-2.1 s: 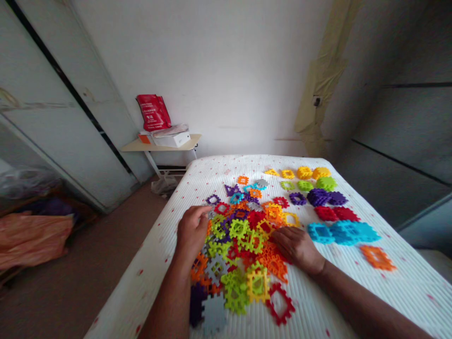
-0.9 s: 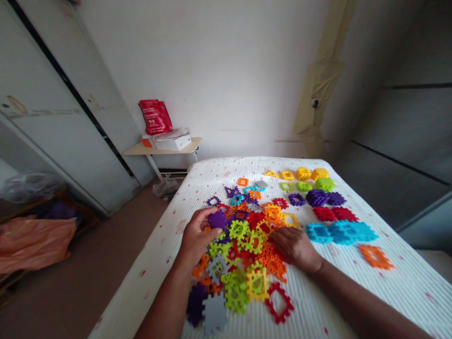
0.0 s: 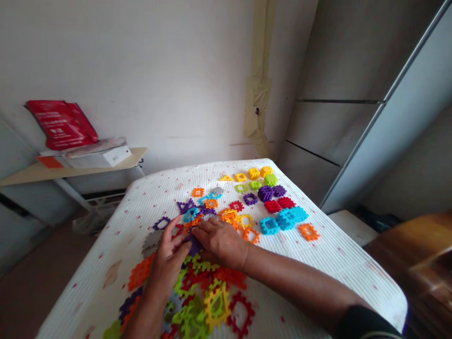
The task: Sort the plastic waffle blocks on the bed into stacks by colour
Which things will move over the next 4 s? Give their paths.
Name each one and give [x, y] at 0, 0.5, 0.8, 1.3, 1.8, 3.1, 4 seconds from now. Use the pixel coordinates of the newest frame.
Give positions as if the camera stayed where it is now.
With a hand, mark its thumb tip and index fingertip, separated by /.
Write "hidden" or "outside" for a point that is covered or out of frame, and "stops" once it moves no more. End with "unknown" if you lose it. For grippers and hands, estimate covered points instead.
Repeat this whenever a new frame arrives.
solid purple square waffle block: [194, 244] [276, 184] [280, 188] stops
solid purple square waffle block: outside outside outside outside outside [164, 316] [155, 314]
left hand: [193, 238]/[178, 217] [185, 238]/[174, 222] [186, 237]/[175, 222] [184, 237]/[174, 223] [136, 245]/[128, 231] [186, 316]/[179, 272] [149, 334]/[149, 320]
right hand: [199, 255]/[192, 235] [277, 192]/[270, 180] [287, 192]/[278, 184] [285, 193]/[276, 185] [281, 177]/[281, 179] [213, 296]/[202, 275] [218, 285]/[208, 275]

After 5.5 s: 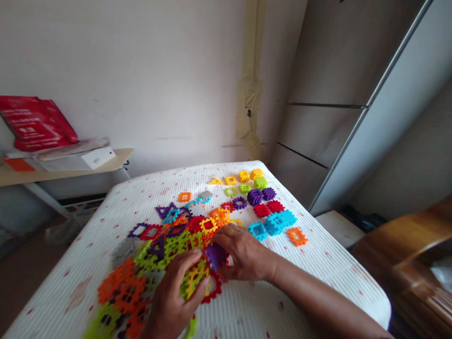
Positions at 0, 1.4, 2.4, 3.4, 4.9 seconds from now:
solid purple square waffle block: [215, 256] [268, 193] stops
left hand: [201, 276]/[199, 257] [141, 267]/[143, 258] [113, 331]/[105, 301] [106, 329]/[99, 310] outside/[104, 323]
right hand: [223, 270]/[211, 243] [271, 192]/[268, 182] [227, 277]/[219, 276] stops

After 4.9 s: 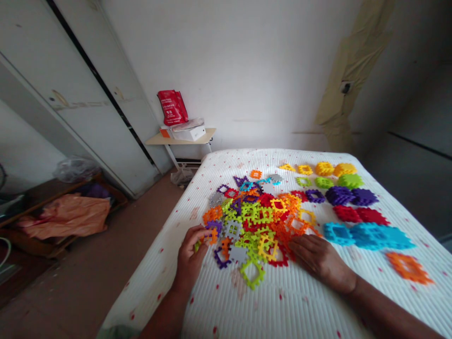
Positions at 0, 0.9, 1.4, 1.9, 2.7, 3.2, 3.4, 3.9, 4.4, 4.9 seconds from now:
purple window waffle block: [214, 228] [213, 225] [198, 214] [193, 203] [209, 193] [213, 192] [213, 192] [206, 191] stops
left hand: [206, 241]/[211, 235] [208, 227]/[206, 224] [196, 218]/[193, 214] [192, 206]/[187, 205] [209, 195]/[204, 194] [213, 194]/[208, 193] [213, 194]/[210, 192] [207, 194]/[201, 193] stops
right hand: [297, 253]/[288, 248] [294, 246]/[288, 238] [277, 243]/[277, 218] [279, 208]/[287, 196] [269, 199]/[276, 191] [276, 193]/[278, 189] [265, 197]/[269, 189] [271, 184]/[274, 178] [266, 178]/[266, 176] [260, 192]/[258, 188]

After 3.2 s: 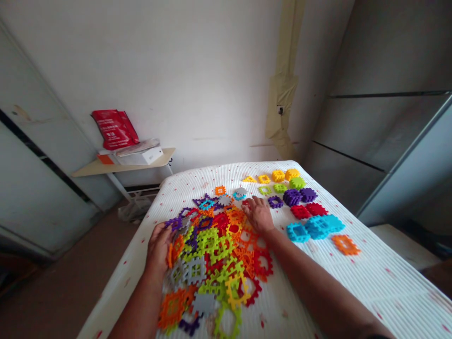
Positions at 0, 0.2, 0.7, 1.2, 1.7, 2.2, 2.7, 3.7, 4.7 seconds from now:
purple window waffle block: [174, 224] [174, 224] [165, 226] [162, 226] [165, 225] [190, 236] [202, 236] [296, 191] [289, 196]
left hand: [174, 227]/[169, 226] [175, 227]/[171, 225] [166, 228]/[160, 229] [163, 228]/[158, 231] [162, 230]/[160, 227] [191, 239]/[188, 237] [199, 239]/[196, 232] [165, 231]/[163, 227] [181, 237]/[184, 236]
right hand: [242, 208]/[245, 203] [233, 215]/[237, 205] [238, 200]/[240, 193] [232, 195]/[231, 193] [227, 212]/[224, 207] [193, 247]/[188, 223] [208, 235]/[202, 222] [302, 197]/[289, 188] [294, 196]/[279, 184]

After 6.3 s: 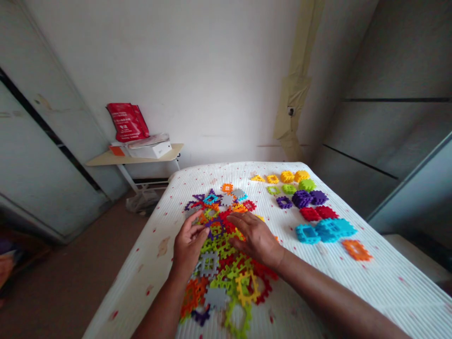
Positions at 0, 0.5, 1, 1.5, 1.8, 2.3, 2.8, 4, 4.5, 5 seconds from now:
purple square frame waffle block: [215, 231] [220, 234] [283, 198] [282, 200] [281, 201] [285, 201] stops
purple triangle waffle block: [202, 234] [202, 234] [202, 234] [202, 234] [202, 234] [200, 235] [206, 223] [231, 236] [264, 204] [262, 206]
left hand: [209, 227]/[201, 212] [213, 230]/[203, 211] [203, 226]/[195, 213] [202, 226]/[196, 214] [198, 231]/[200, 230] [198, 239]/[199, 235] [201, 228]/[204, 224] [223, 241]/[225, 242] [214, 235]/[216, 234] [206, 230]/[208, 231]
right hand: [231, 240]/[226, 221] [221, 245]/[217, 229] [289, 200]/[279, 193] [289, 205]/[277, 198] [288, 204]/[276, 199] [263, 241]/[255, 237] [255, 242]/[251, 244] [237, 238]/[232, 233] [268, 206]/[267, 202] [263, 205]/[264, 207]

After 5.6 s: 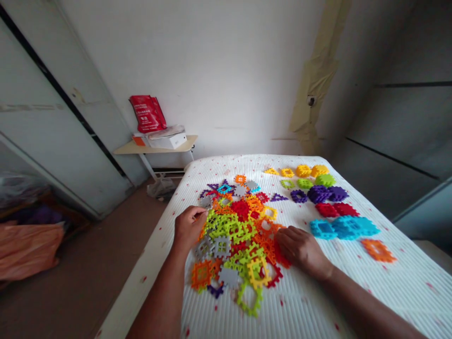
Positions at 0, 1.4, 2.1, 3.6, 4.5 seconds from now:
left hand: [205, 213]/[206, 214] [186, 213]/[186, 213] [186, 213]/[185, 214] [245, 212]/[236, 206] [263, 197]/[262, 186]

